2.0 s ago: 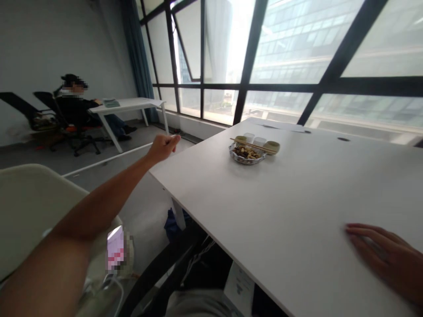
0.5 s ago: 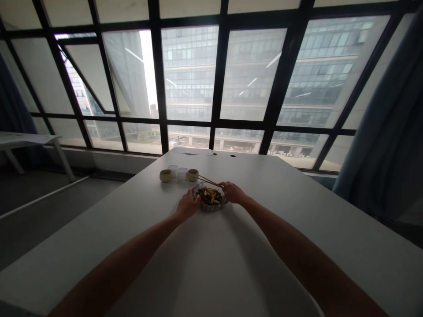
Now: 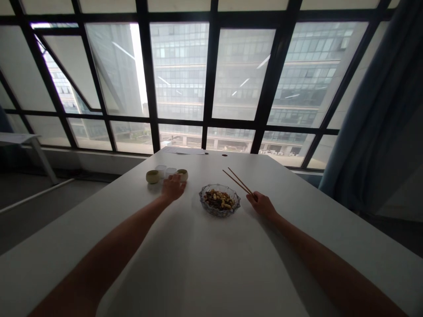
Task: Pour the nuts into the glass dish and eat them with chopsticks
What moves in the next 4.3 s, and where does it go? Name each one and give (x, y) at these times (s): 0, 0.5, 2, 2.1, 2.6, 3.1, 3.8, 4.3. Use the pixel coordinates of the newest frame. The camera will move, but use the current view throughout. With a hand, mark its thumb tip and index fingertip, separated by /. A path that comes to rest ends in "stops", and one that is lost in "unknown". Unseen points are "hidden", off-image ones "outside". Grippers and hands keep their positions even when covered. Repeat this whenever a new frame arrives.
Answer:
green ceramic cup: (182, 175) (182, 175) (218, 179) (219, 179) (225, 182) (231, 184) stops
left hand: (186, 183)/(183, 176) (168, 180)/(168, 173) (215, 172)/(204, 168) (217, 173)/(205, 167) (222, 178)/(210, 170) (228, 179)/(215, 171) (211, 167)/(205, 169) (165, 181)/(164, 181)

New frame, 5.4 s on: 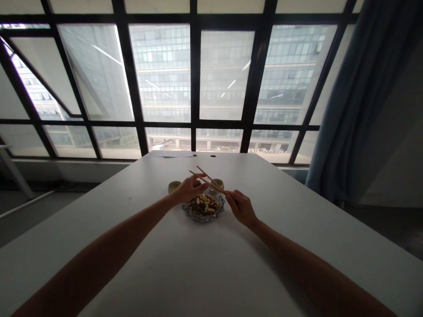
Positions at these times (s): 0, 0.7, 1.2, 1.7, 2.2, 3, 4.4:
pair of wooden chopsticks: (212, 182) (230, 191) (237, 191) (235, 200) (235, 205) (241, 202) (238, 204)
left hand: (209, 185)/(208, 178) (217, 177)/(219, 184) (185, 200)/(186, 194) (178, 186)/(180, 183) (182, 186)/(174, 179) (182, 189)/(175, 183) (180, 185)/(172, 182)
right hand: (227, 195)/(222, 193) (225, 182)/(222, 189) (225, 187)/(227, 195) (220, 195)/(223, 200) (222, 197)/(224, 204) (235, 192)/(235, 200) (231, 193)/(232, 201)

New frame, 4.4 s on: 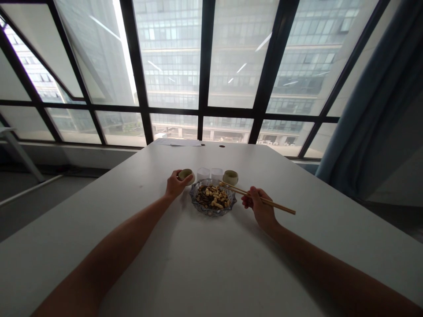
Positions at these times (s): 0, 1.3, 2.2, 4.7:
pair of wooden chopsticks: (258, 198) (222, 173) (247, 183) (248, 178)
right hand: (251, 186)/(249, 194) (211, 166)/(213, 173) (230, 178)/(235, 189) (240, 170)/(243, 181)

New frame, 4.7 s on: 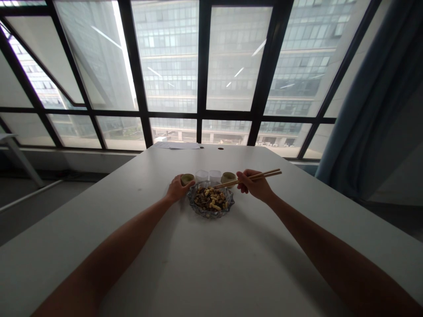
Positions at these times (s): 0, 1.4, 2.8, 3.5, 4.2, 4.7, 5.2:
pair of wooden chopsticks: (246, 180) (247, 180) (241, 184) (231, 196) (246, 177) (252, 175) (251, 182)
right hand: (237, 172)/(241, 182) (235, 173)/(239, 182) (230, 180)/(235, 187) (218, 192)/(224, 199) (239, 169)/(239, 179) (242, 167)/(243, 178) (239, 173)/(239, 181)

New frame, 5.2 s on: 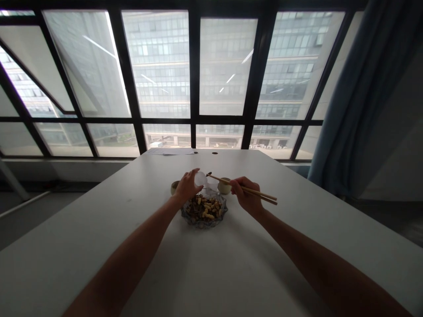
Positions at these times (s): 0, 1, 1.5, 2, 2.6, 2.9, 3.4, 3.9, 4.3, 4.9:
pair of wooden chopsticks: (243, 188) (242, 188) (231, 194) (234, 192) (237, 191) (236, 191) (237, 191) (236, 193) stops
left hand: (201, 186)/(200, 169) (200, 184)/(197, 178) (185, 198)/(189, 191) (185, 198)/(188, 197) (183, 199)/(185, 196) (183, 199)/(185, 195) (183, 199)/(187, 198) stops
right hand: (231, 180)/(232, 187) (231, 180)/(232, 192) (219, 190)/(223, 201) (221, 190)/(228, 199) (224, 183)/(228, 196) (223, 185)/(226, 197) (222, 188)/(227, 199) (222, 187)/(227, 198) (222, 187)/(225, 198) (224, 183)/(228, 199)

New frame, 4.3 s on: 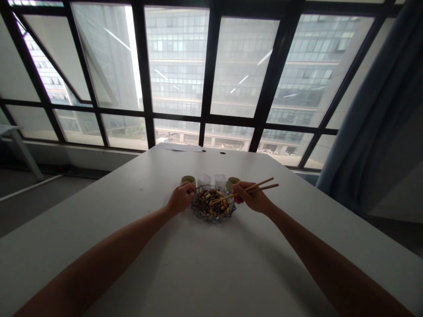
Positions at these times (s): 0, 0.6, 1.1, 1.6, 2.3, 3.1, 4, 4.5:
left hand: (192, 193)/(196, 193) (192, 193)/(196, 193) (192, 193)/(196, 193) (192, 193)/(195, 193) (192, 193)/(196, 193) (192, 193)/(196, 193) (192, 193)/(196, 193) (188, 187)/(190, 179)
right hand: (233, 185)/(235, 196) (236, 181)/(237, 197) (231, 189)/(235, 202) (239, 177)/(239, 192) (243, 175)/(241, 189) (235, 181)/(235, 195) (232, 184)/(233, 197) (244, 173)/(243, 186)

